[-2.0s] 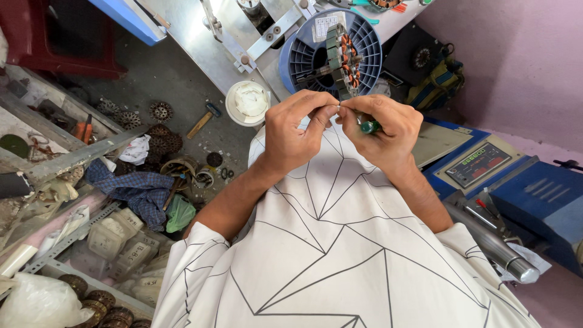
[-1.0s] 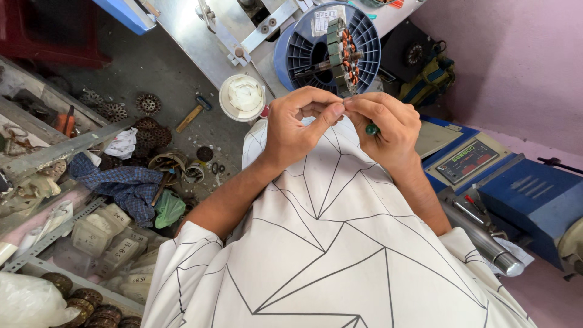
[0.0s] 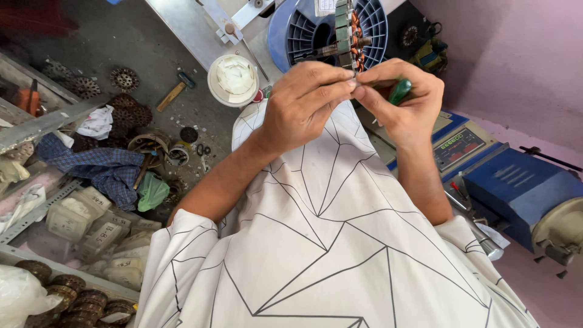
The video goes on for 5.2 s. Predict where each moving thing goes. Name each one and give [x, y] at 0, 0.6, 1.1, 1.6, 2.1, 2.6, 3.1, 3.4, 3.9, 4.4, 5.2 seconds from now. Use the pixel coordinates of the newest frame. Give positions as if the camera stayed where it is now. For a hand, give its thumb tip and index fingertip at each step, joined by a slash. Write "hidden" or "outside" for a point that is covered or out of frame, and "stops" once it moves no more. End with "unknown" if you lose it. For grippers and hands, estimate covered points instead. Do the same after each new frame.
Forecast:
green-handled screwdriver: [396, 95] [374, 80] [359, 81] [371, 47] [372, 31] [363, 30] [371, 46] [425, 14] outside hidden hidden
grey-rimmed fan stator with copper coils and shaft: [349, 38] [344, 52] [340, 49] [342, 57] [343, 61] [344, 56] [345, 55] [348, 63] [368, 59] [359, 48] [329, 42]
small white insulation paper piece: [354, 81] [357, 54] [351, 55] hidden hidden hidden hidden hidden hidden hidden hidden
left hand: [349, 94]/[352, 83] [343, 64]/[349, 35] [336, 56]/[352, 34] [342, 56]/[354, 35] [341, 70]/[352, 35] [341, 74]/[352, 30] [334, 64]/[350, 33] [331, 75]/[336, 19] [347, 73]/[342, 49] [345, 61]/[347, 49] [299, 60]/[307, 65]
right hand: [358, 86]/[365, 72] [362, 61]/[364, 53] [361, 63]/[357, 60] [361, 58]/[364, 49] [358, 56]/[364, 45] [355, 51]/[362, 35] [363, 52]/[366, 44] [403, 21]/outside outside outside [389, 22]/[391, 5]

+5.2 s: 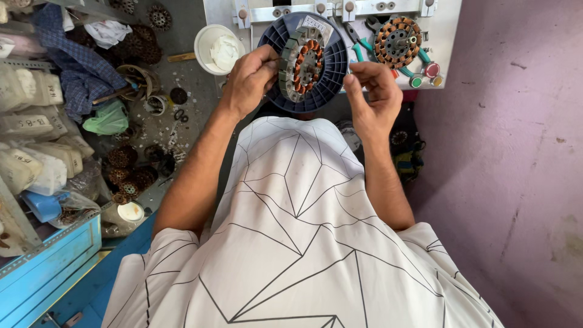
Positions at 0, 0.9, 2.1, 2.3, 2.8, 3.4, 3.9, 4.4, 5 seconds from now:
grey-rimmed fan stator with copper coils and shaft: [302, 65] [341, 73] [362, 101] [368, 101] [360, 103] [342, 101] [347, 83] [343, 80] [324, 90]
left hand: [274, 62]/[278, 71] [318, 100]/[308, 104] [335, 112]/[325, 103] [325, 109]/[318, 102] [312, 99]/[302, 102] [314, 93]/[306, 89] [322, 85]/[314, 87] [317, 72]/[310, 73] [304, 84]/[301, 39]
right hand: [346, 73]/[353, 63] [341, 120]/[349, 74] [359, 147]/[379, 91] [366, 145]/[384, 95] [355, 148]/[372, 93] [330, 146]/[353, 100] [322, 121]/[357, 88] [321, 122]/[360, 76] [319, 133]/[340, 75]

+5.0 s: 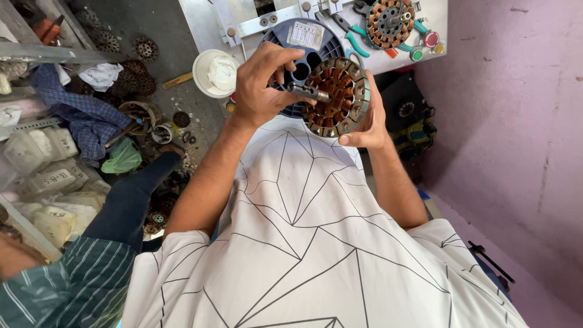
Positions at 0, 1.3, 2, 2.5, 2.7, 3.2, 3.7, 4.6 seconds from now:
green-handled screwdriver: [365, 52] [365, 52] hidden hidden hidden [427, 33] [345, 72] [334, 67]
grey-rimmed fan stator with copper coils and shaft: [335, 97] [310, 99] [321, 88] [320, 94] [322, 93] [328, 83] [318, 88] [316, 93]
blue plastic spool with white label: [301, 64] [301, 64] [313, 73] [311, 79] stops
left hand: [315, 99]/[300, 55] [321, 135]/[307, 60] [337, 128]/[314, 51] [335, 130]/[318, 55] [339, 133]/[321, 52] [308, 101]/[325, 55] [302, 95]/[315, 53] [325, 127]/[322, 69]
right hand: [341, 139]/[347, 73] [368, 67]/[378, 56] [344, 96]/[339, 82] [355, 49]/[361, 40] [344, 49]/[343, 44] [417, 26]/[436, 23] [352, 83]/[417, 76] [342, 96]/[399, 92]

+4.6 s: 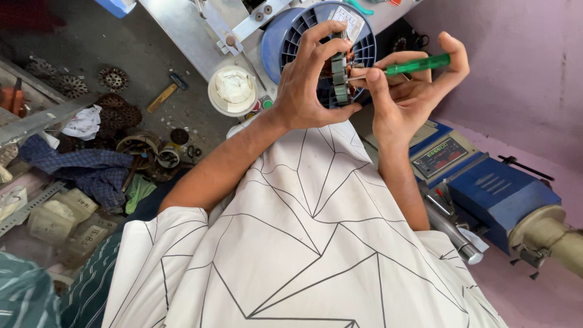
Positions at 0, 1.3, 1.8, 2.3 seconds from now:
green-handled screwdriver: [406, 67] [420, 73] [402, 67] [428, 65]
left hand: [357, 105]/[346, 43] [366, 109]/[354, 43] [359, 116]/[346, 30] [367, 117]/[344, 39]
right hand: [373, 67]/[444, 47] [391, 63]/[478, 51] [369, 67]/[451, 36] [398, 56]/[495, 42]

